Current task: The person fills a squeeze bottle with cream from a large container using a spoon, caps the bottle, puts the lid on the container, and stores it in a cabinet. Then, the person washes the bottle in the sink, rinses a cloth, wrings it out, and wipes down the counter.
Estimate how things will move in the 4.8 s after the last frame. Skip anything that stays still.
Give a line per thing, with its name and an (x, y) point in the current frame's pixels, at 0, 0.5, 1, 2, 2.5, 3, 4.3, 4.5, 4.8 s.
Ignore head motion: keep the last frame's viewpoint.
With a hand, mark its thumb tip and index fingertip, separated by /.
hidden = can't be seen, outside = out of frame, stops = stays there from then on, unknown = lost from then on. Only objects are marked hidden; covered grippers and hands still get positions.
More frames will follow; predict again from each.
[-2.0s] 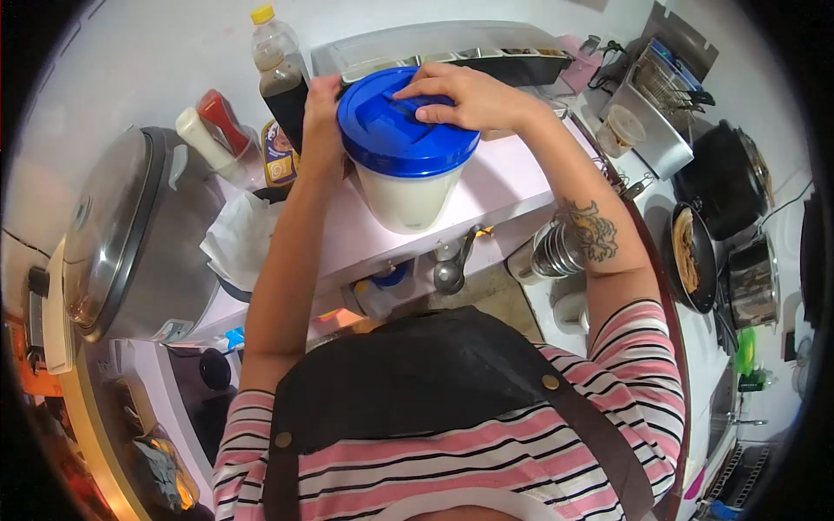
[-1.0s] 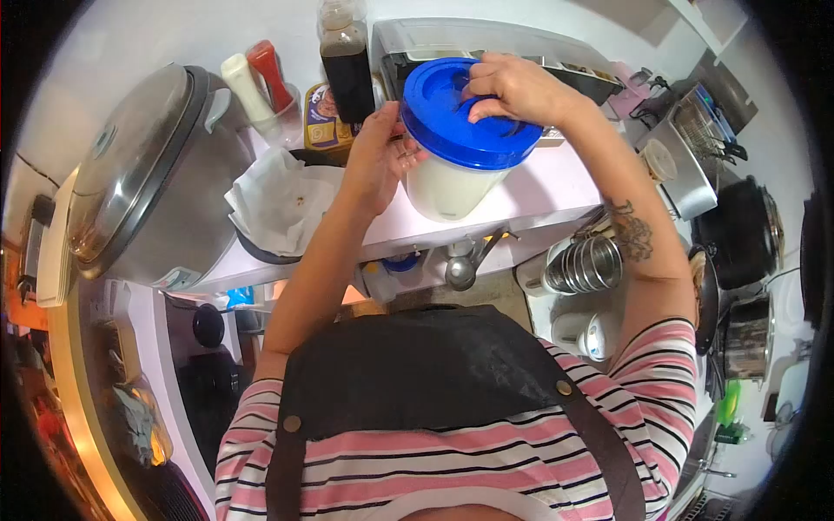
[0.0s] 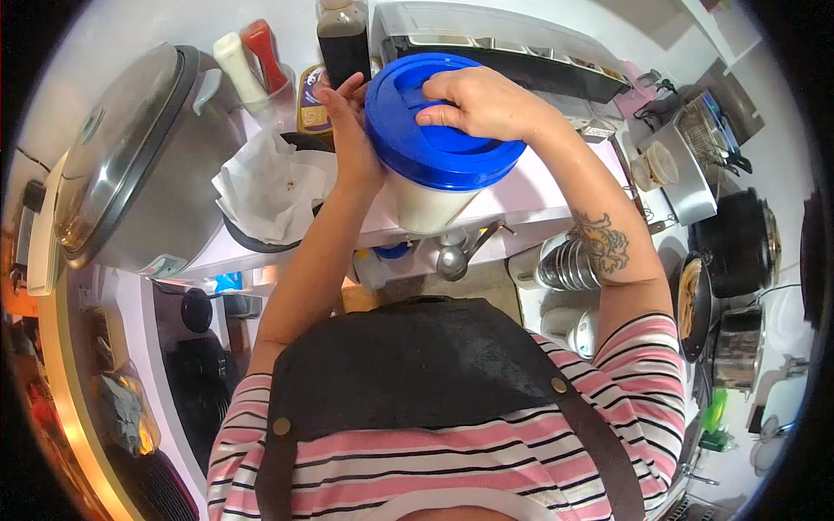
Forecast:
large white cream container: (430, 202) (432, 199) (420, 185) (400, 245) (346, 327) (294, 381) (264, 380) (259, 371) (259, 371)
round blue lid: (444, 120) (438, 116) (433, 123) (442, 202) (382, 345) (282, 380) (256, 373) stops
left hand: (312, 88)/(365, 74) (302, 95)/(365, 75) (357, 208)/(373, 208) (333, 240)/(381, 217) (296, 316)/(343, 285) (286, 385)/(299, 361) (276, 390)/(278, 391) (281, 392)/(284, 390) (299, 387)/(304, 384)
right hand: (424, 123)/(441, 105) (406, 102)/(414, 98) (407, 101)/(429, 102) (433, 209)/(442, 190) (374, 355)/(373, 356) (273, 394)/(273, 381) (247, 380)/(237, 372) (260, 368)/(252, 352) (337, 359)/(333, 354)

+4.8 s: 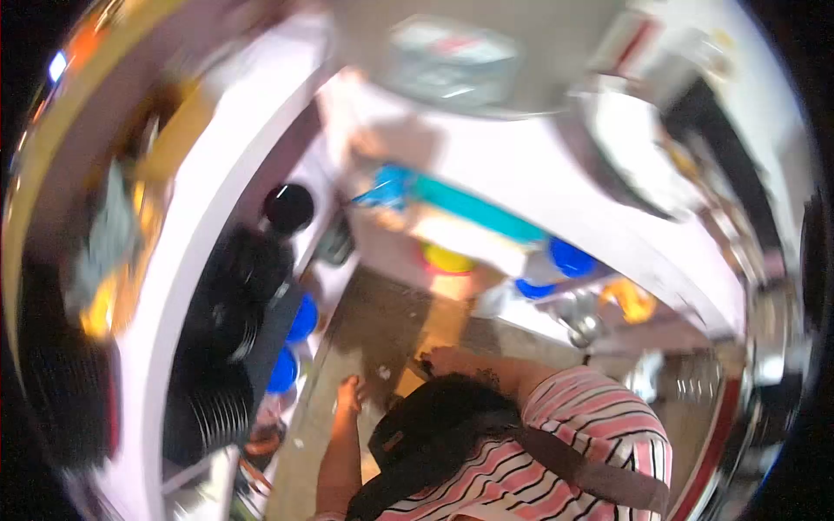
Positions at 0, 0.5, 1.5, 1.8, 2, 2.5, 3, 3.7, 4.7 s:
left hand: (353, 375)/(356, 374) (504, 393)/(501, 390) unknown
right hand: (431, 370)/(425, 361) (558, 507)/(561, 501) unknown

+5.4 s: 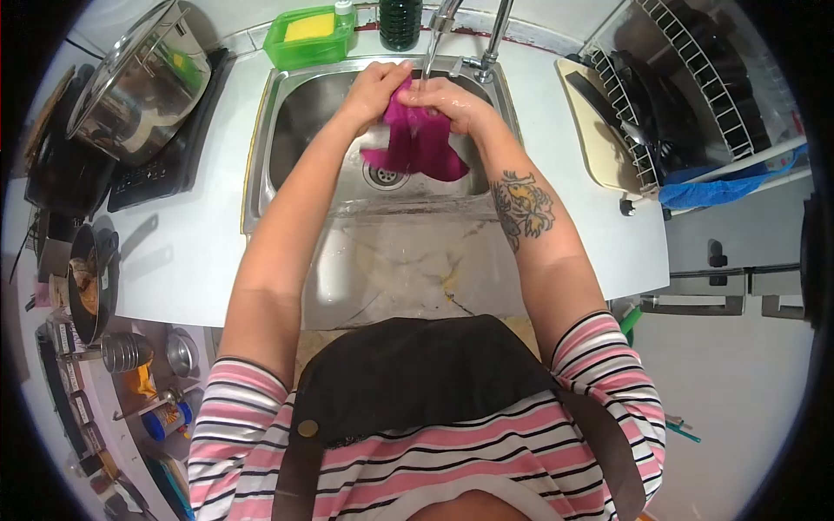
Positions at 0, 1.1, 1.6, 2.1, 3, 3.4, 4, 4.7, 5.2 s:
pink cloth: (414, 137) (404, 107) (424, 103) (426, 114) (424, 139) (410, 135) (407, 108) (408, 102) (404, 120)
left hand: (416, 76)/(408, 85) (426, 86)/(420, 82) (434, 97)/(423, 91) (413, 99)/(425, 105) (434, 136)/(427, 126) (419, 107)/(414, 108) (425, 81)/(417, 87) (430, 69)/(417, 74) (411, 114)/(403, 113)
right hand: (401, 98)/(400, 100) (398, 99)/(381, 101) (391, 137)/(396, 132) (419, 95)/(433, 94) (409, 102)/(406, 105) (436, 98)/(447, 85) (428, 80)/(390, 97) (390, 128)/(391, 118) (385, 150)/(393, 145)

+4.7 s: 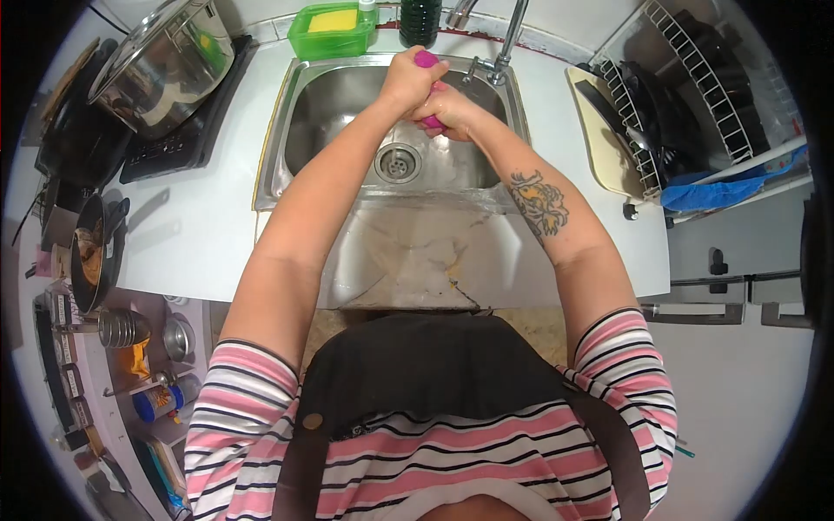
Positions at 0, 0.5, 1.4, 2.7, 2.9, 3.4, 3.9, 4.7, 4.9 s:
pink cloth: (426, 91) (419, 113) (503, 164) (608, 255) (579, 286) (563, 246) (560, 131) (540, 238) (545, 239)
left hand: (447, 65)/(435, 69) (426, 108)/(418, 107) (518, 108)/(510, 116) (542, 190)/(533, 183) (575, 221)/(563, 186) (541, 269)/(552, 228) (536, 129)/(544, 108) (521, 270)/(503, 217) (522, 268)/(507, 217)
right hand: (406, 115)/(409, 107) (399, 141)/(407, 137) (537, 115)/(499, 115) (662, 245)/(667, 226) (634, 225)/(643, 222) (570, 268)/(576, 246) (545, 135)/(559, 121) (531, 272)/(533, 233) (531, 271)/(531, 234)

